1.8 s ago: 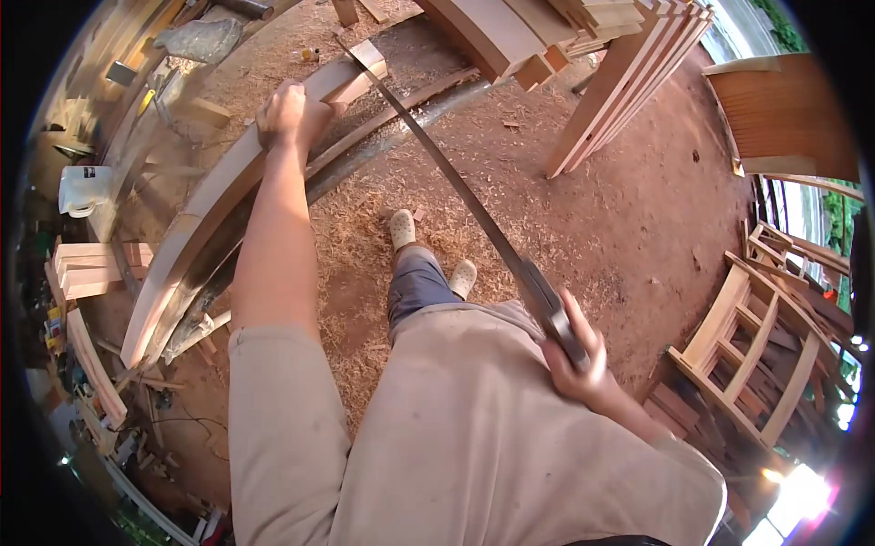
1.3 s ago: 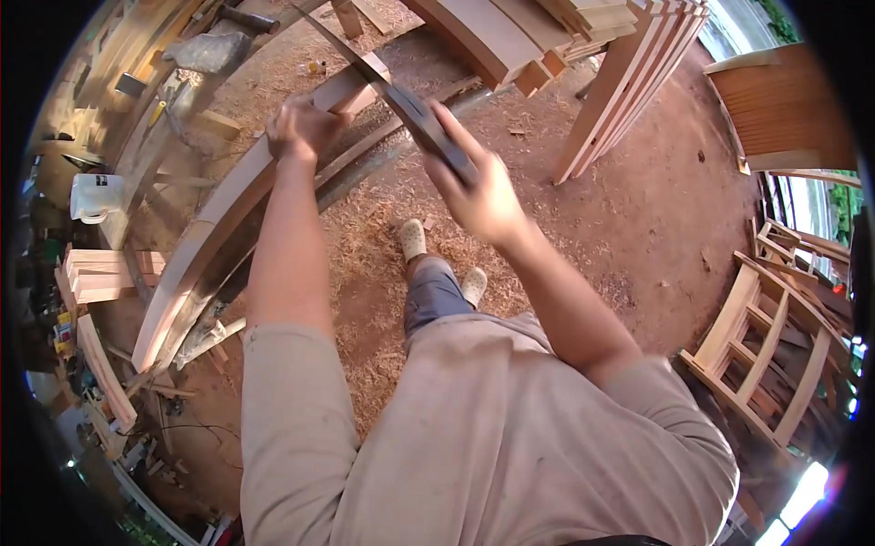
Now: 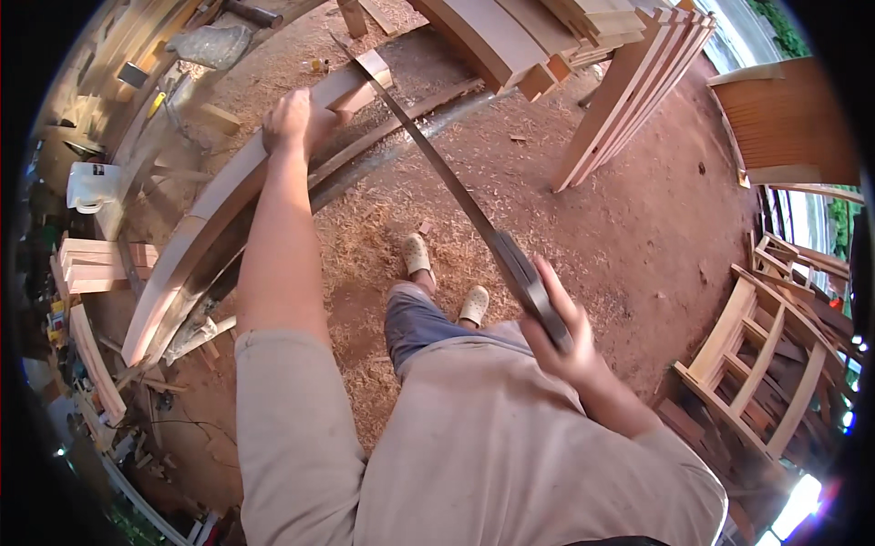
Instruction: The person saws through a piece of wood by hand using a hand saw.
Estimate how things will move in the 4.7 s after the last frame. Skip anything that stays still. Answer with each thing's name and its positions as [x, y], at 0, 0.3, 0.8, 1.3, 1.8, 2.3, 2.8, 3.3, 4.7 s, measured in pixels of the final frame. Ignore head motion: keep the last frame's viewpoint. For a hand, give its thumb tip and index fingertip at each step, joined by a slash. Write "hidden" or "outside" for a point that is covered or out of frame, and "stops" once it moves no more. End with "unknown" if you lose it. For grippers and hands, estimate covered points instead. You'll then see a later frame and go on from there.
hand saw: [474, 216] [421, 110] [515, 258] [446, 172] [377, 52] [441, 133] [445, 165] [438, 144] [390, 62]
long curved wooden beam: [213, 203] [220, 196] [221, 202] [212, 209] [214, 201] [221, 196] [214, 198] [226, 195] [233, 198]
left hand: [338, 106]/[312, 101] [354, 104]/[327, 95] [344, 109]/[314, 97] [318, 101]/[305, 100] [351, 105]/[322, 92] [360, 105]/[331, 92] [322, 105]/[313, 94] [361, 108]/[349, 91] [382, 120]/[383, 113]
right hand: [528, 322]/[535, 260] [462, 190]/[470, 129] [563, 361]/[580, 307] [499, 269]/[510, 206] [401, 108]/[415, 62] [488, 214]/[496, 156] [486, 256]/[498, 197] [472, 232]/[488, 179] [424, 136]/[441, 83]

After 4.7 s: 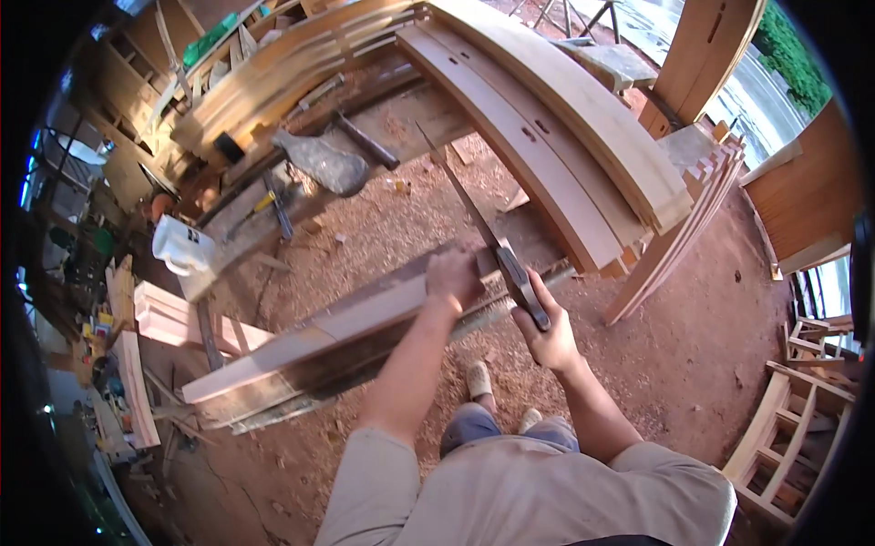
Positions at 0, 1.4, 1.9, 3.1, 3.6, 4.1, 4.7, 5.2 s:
hand saw: [492, 243] [573, 398] [545, 366] [543, 341] [529, 332] [497, 248] [502, 244] [557, 371]
left hand: [472, 279]/[472, 271] [437, 240]/[432, 239] [428, 237]/[424, 237] [441, 234]/[435, 233] [433, 236]/[427, 235] [459, 256]/[448, 239] [462, 260]/[456, 246] [441, 235]/[435, 233]
right hand: [517, 311]/[531, 266] [596, 464]/[606, 421] [566, 432]/[575, 390] [567, 404]/[580, 364] [554, 405]/[568, 360] [507, 304]/[521, 261] [514, 299]/[529, 258] [584, 438]/[597, 398]

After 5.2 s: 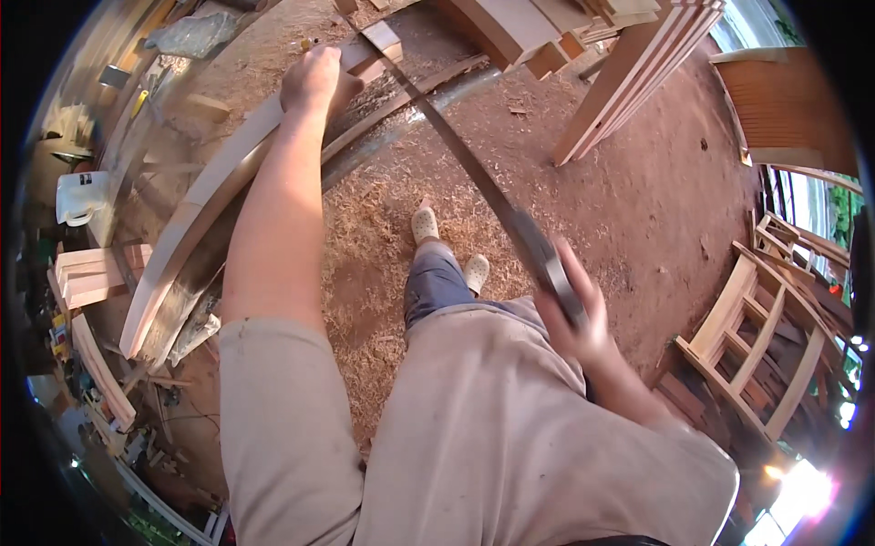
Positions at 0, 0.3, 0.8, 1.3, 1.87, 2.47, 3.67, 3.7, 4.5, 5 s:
hand saw: [492, 197] [395, 36] [401, 31] [426, 81] [411, 30] [417, 25] [460, 118] [440, 87] [396, 19] [484, 177]
left hand: [335, 56]/[331, 58] [362, 69]/[354, 57] [365, 66]/[362, 50] [364, 74]/[351, 55] [364, 67]/[358, 51] [374, 64]/[364, 44] [358, 64]/[359, 55] [367, 62]/[367, 52] [382, 63]/[365, 50] [338, 55]/[336, 59]
right hand: [539, 294]/[553, 236] [432, 114]/[445, 60] [438, 108]/[447, 65] [462, 165]/[478, 104] [423, 93]/[430, 49] [431, 95]/[438, 57] [498, 217]/[504, 167] [474, 175]/[482, 129] [428, 84]/[438, 46] [539, 284]/[544, 228]

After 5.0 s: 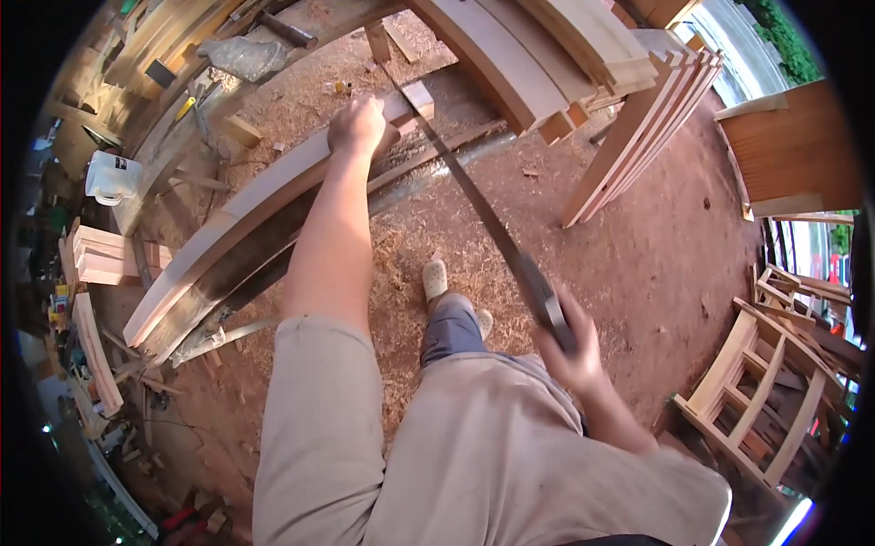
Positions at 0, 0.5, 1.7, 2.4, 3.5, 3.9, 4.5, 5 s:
hand saw: [496, 229] [513, 271] [481, 205] [491, 218] [445, 181] [488, 249] [462, 163] [429, 95]
long curved wooden beam: [242, 207] [248, 200] [253, 192] [244, 197] [274, 179] [254, 193] [255, 193] [261, 184]
left hand: [376, 105]/[373, 108] [382, 108]/[375, 107] [383, 106]/[377, 99] [376, 113]/[374, 102] [360, 111]/[353, 111] [377, 117]/[369, 110] [377, 105]/[377, 103] [399, 122]/[387, 110]
right hand: [539, 327]/[546, 277] [544, 367]/[555, 319] [507, 293]/[520, 244] [523, 318]/[536, 267] [469, 264]/[478, 215] [515, 334]/[527, 282] [484, 245]/[499, 200] [443, 159]/[452, 130]

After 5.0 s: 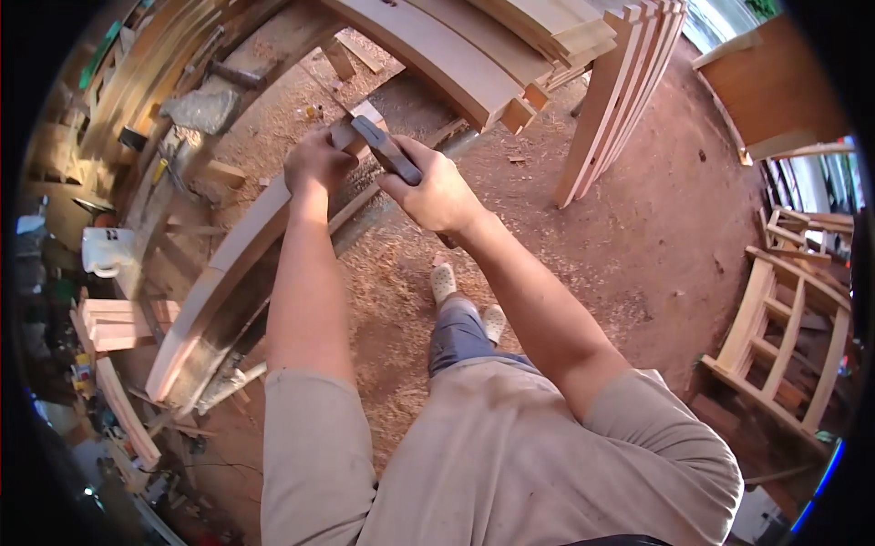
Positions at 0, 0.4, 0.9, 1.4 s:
hand saw: [358, 123] [476, 279] [408, 149] [432, 233]
left hand: [346, 153]/[332, 144] [323, 170]/[301, 156] [318, 169]/[295, 154] [318, 172]/[289, 164]
right hand: [388, 183]/[392, 151] [539, 372]/[533, 314] [433, 235]/[435, 183] [493, 324]/[484, 266]

